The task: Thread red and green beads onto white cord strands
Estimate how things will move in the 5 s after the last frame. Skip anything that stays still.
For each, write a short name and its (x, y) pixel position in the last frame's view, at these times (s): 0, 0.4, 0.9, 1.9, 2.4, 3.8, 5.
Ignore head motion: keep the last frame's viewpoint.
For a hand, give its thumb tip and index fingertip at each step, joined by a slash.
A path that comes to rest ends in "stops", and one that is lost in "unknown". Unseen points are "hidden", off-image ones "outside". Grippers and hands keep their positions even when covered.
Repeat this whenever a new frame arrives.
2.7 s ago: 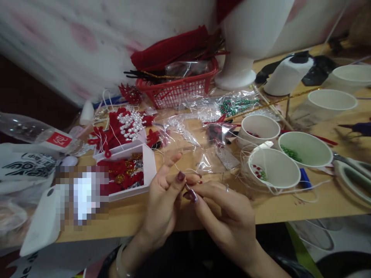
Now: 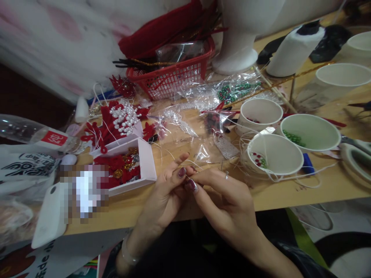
white cord strung with beads: (188, 175) (190, 179) (190, 180) (195, 171) (200, 169) (209, 195) (189, 172)
left hand: (189, 170)/(186, 154) (191, 178)/(181, 150) (185, 178)/(177, 151) unknown
right hand: (194, 185)/(186, 187) (197, 186)/(188, 187) (192, 185)/(185, 191) (207, 176)/(199, 176) (215, 174)/(208, 174) (215, 207)/(210, 201) (205, 190)/(201, 197)

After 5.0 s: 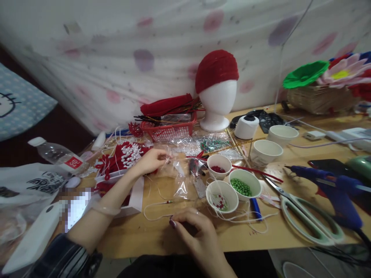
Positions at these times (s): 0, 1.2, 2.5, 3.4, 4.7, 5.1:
left hand: (167, 162)/(172, 160) (162, 161)/(158, 164) (169, 198)/(168, 199) (169, 203)/(171, 193) (167, 207)/(171, 193) (167, 209)/(171, 193)
right hand: (174, 221)/(170, 227) (178, 221)/(172, 226) (178, 211)/(170, 208) (170, 210)/(164, 209) (172, 213)/(165, 213) (171, 214)/(165, 214)

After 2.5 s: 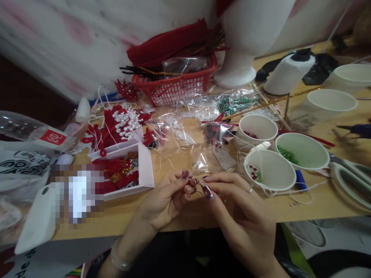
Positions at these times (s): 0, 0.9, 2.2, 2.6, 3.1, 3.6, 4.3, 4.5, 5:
white cord strung with beads: (200, 182) (193, 184) (194, 186) (195, 185) (193, 184) (192, 183) (192, 180) (192, 181) (181, 189)
left hand: (194, 176)/(190, 177) (192, 181)/(192, 168) (195, 189)/(193, 170) (196, 193)/(193, 169) (195, 186)/(191, 165) (194, 179)/(183, 161) (199, 195)/(186, 165) (199, 194)/(184, 165) (71, 227)/(109, 190)
right hand: (210, 193)/(201, 191) (199, 193)/(192, 193) (203, 197)/(196, 199) (202, 198)/(196, 200) (202, 191)/(195, 192) (198, 189)/(188, 185) (196, 190)/(192, 196) (197, 192)/(193, 195) (207, 178)/(201, 177)

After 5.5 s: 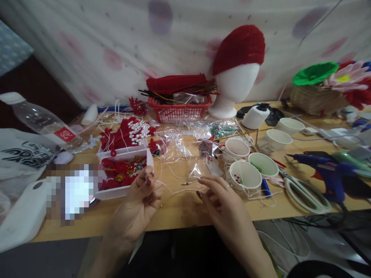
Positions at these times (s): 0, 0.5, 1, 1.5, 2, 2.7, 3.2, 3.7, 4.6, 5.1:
white cord strung with beads: (185, 185) (191, 189) (194, 187) (197, 185) (198, 183) (200, 184) (200, 184) (193, 181) stops
left hand: (153, 176)/(147, 171) (193, 187)/(180, 177) (185, 180)/(185, 166) (176, 172)/(185, 166) (173, 169)/(186, 167) (177, 170)/(191, 169) (186, 172)/(191, 173) (197, 169)/(198, 176) (199, 172)/(196, 180) (200, 172)/(199, 179)
right hand: (202, 192)/(195, 183) (191, 195)/(185, 195) (200, 187)/(196, 190) (200, 188)/(196, 192) (201, 189)/(199, 194) (203, 189)/(201, 194) (202, 188)/(199, 192) (195, 185)/(192, 192) stops

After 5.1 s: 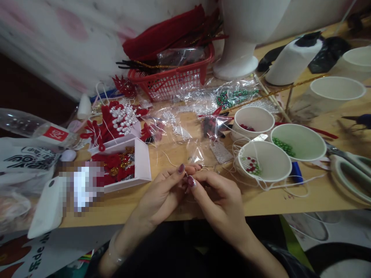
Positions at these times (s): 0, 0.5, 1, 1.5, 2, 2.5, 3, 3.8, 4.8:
white cord strung with beads: (187, 178) (187, 178) (188, 178) (189, 177) (187, 177) (188, 177) (187, 177) (182, 189) (176, 212)
left hand: (190, 166)/(193, 173) (192, 166)/(194, 173) (191, 168)/(193, 174) (193, 171)/(194, 172) (188, 164)/(191, 171) (190, 165)/(193, 173) (191, 170)/(189, 170) (184, 174)/(184, 178) (108, 168)/(100, 175)
right hand: (190, 181)/(185, 187) (190, 182)/(188, 191) (191, 182)/(188, 191) (192, 181)/(187, 188) (191, 182)/(187, 189) (191, 180)/(187, 189) (190, 182)/(181, 180) (188, 185)/(179, 180) (188, 191)/(194, 194)

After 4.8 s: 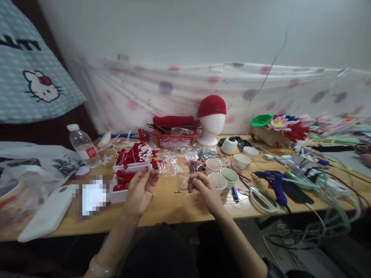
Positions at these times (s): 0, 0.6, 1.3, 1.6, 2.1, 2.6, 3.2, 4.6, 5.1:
white cord strung with beads: (181, 190) (194, 176) (185, 182) (182, 186) (183, 187) (182, 188) (182, 187) (182, 182) (181, 182)
left hand: (152, 167)/(150, 169) (100, 162)/(90, 160) (185, 178)/(181, 187) (185, 177)/(180, 185) (183, 176)/(176, 186) (182, 177)/(175, 188) (183, 178)/(175, 188) (172, 184)/(177, 171) (180, 181)/(182, 177)
right hand: (188, 177)/(189, 184) (196, 163)/(191, 166) (187, 181)/(187, 183) (189, 181)/(183, 185) (190, 187)/(183, 187) (189, 185)/(183, 189) (188, 184)/(182, 189) (187, 186)/(182, 179) (186, 183)/(183, 184)

